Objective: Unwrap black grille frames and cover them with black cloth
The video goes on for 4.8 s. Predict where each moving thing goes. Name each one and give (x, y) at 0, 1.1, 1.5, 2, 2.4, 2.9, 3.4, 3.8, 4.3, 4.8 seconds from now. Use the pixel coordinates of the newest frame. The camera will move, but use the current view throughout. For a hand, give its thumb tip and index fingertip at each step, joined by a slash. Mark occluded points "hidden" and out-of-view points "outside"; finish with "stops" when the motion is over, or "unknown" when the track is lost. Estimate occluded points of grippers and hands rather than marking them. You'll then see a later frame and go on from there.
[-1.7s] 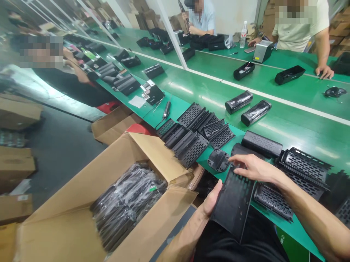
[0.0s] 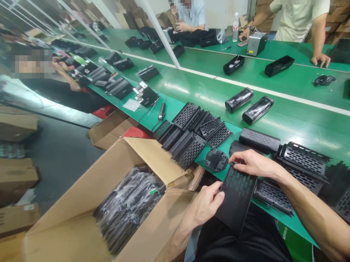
black cloth-lined grille frame: (236, 197) (237, 184) (241, 172) (257, 178) (259, 189) (260, 192) (262, 189) (262, 186) (264, 171) (260, 160)
right hand: (234, 166)/(230, 167) (256, 160)/(244, 159) (260, 187)/(257, 190) (281, 190)/(274, 192) (285, 195)/(275, 193) (286, 196)/(276, 193) (288, 192)/(278, 192) (288, 189)/(278, 191) (295, 176)/(281, 172) unknown

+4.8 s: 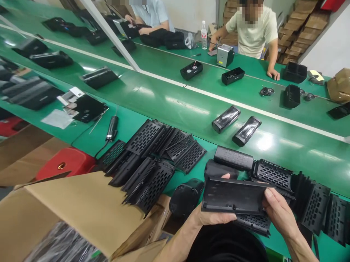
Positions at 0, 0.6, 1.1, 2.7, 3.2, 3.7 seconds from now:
black cloth-lined grille frame: (235, 196) (233, 187) (234, 189) (228, 187) (233, 192) (239, 200)
black speaker body: (247, 130) (247, 130) (247, 130) hidden (267, 133) (339, 222)
left hand: (233, 219)/(231, 179) (239, 211)/(244, 192) (241, 212)/(246, 195) (215, 192)/(222, 179) unknown

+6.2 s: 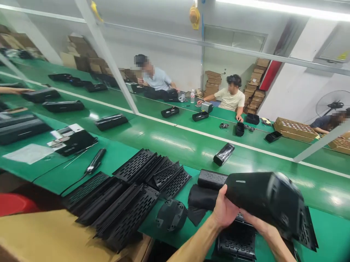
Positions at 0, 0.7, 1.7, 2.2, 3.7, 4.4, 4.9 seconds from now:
black cloth-lined grille frame: (237, 208) (240, 213) (240, 208) (245, 200) (277, 167) stops
black speaker body: (264, 202) (242, 195) (242, 199) (246, 197) (275, 167) stops
black cloth piece: (203, 198) hidden hidden hidden (206, 196) (226, 235) (236, 261)
left hand: (223, 183)/(234, 179) (222, 202)/(217, 174) (221, 188)/(221, 180) (228, 189)/(228, 185) (210, 204)/(209, 209) (214, 220)/(218, 226) (228, 246)/(222, 257)

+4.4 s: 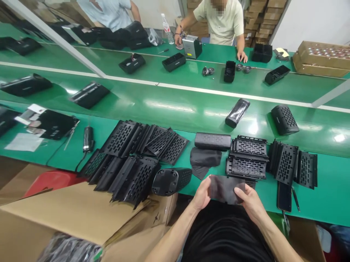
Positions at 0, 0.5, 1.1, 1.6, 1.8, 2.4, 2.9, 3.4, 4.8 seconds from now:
black cloth piece: (226, 189) (237, 201) (242, 203) (241, 196) (239, 196) (238, 192) (237, 196) (238, 191) (229, 187)
black perforated grille frame: (247, 186) (247, 186) (247, 186) (247, 186) (247, 186) (247, 186) (237, 194) (238, 191) (230, 186)
left hand: (212, 179)/(218, 181) (229, 193)/(225, 199) (221, 201)/(233, 204) (226, 199)/(227, 202) (226, 195)/(218, 202) (226, 188)/(223, 185) (222, 184)/(215, 190) (221, 182)/(215, 185) (224, 162)/(236, 180)
right hand: (235, 188)/(234, 189) (248, 197)/(248, 207) (256, 203)/(253, 203) (254, 201)/(251, 201) (252, 195)/(253, 205) (252, 188)/(255, 189) (253, 193)/(253, 195) (256, 187)/(256, 191) (248, 166)/(244, 169)

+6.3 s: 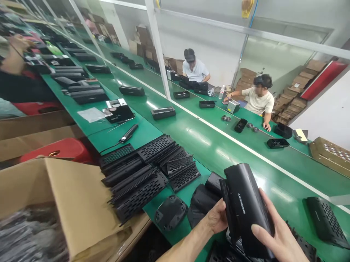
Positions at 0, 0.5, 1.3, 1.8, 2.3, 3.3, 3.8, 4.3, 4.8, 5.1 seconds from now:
black speaker body: (249, 210) (245, 231) (255, 219) (264, 242) (260, 225) (256, 234) (257, 231) (255, 223) (270, 183) (274, 189)
black perforated grille frame: (227, 211) (230, 244) hidden hidden hidden (252, 252) (254, 246) (254, 226) (272, 180) (276, 189)
left hand: (225, 204)/(241, 198) (229, 219)/(244, 209) (240, 214)/(240, 188) (236, 225)/(239, 185) (232, 222)/(229, 185) unknown
right hand: (254, 221)/(260, 189) (253, 243)/(260, 203) (258, 248)/(286, 230) outside/(289, 238) (258, 245)/(271, 208) (275, 260)/(280, 225) (278, 253)/(279, 227) (278, 236)/(273, 217) (278, 186)/(273, 187) (280, 193)/(284, 196)

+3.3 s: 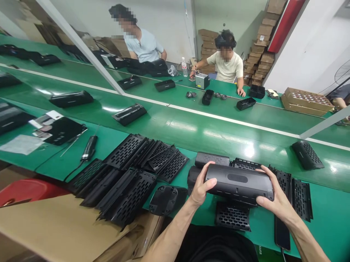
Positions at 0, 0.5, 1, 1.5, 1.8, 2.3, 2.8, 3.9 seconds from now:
black speaker body: (239, 183) (239, 180) (238, 176) (251, 140) (255, 144) stops
black perforated grille frame: (239, 196) (239, 192) (238, 178) (252, 138) (256, 144) stops
black cloth piece: (193, 177) (193, 177) (193, 177) (193, 177) (201, 175) (213, 203) (233, 215) (227, 215)
black perforated grille frame: (233, 217) (233, 217) (233, 217) (233, 217) (233, 217) (233, 217) (233, 217) (226, 216)
right hand: (256, 194)/(260, 169) (258, 188)/(260, 170) (258, 177)/(255, 166) (258, 141)/(254, 143) (260, 146)/(263, 147) (214, 207)/(215, 213) (247, 214)/(249, 216) (243, 216)/(246, 217)

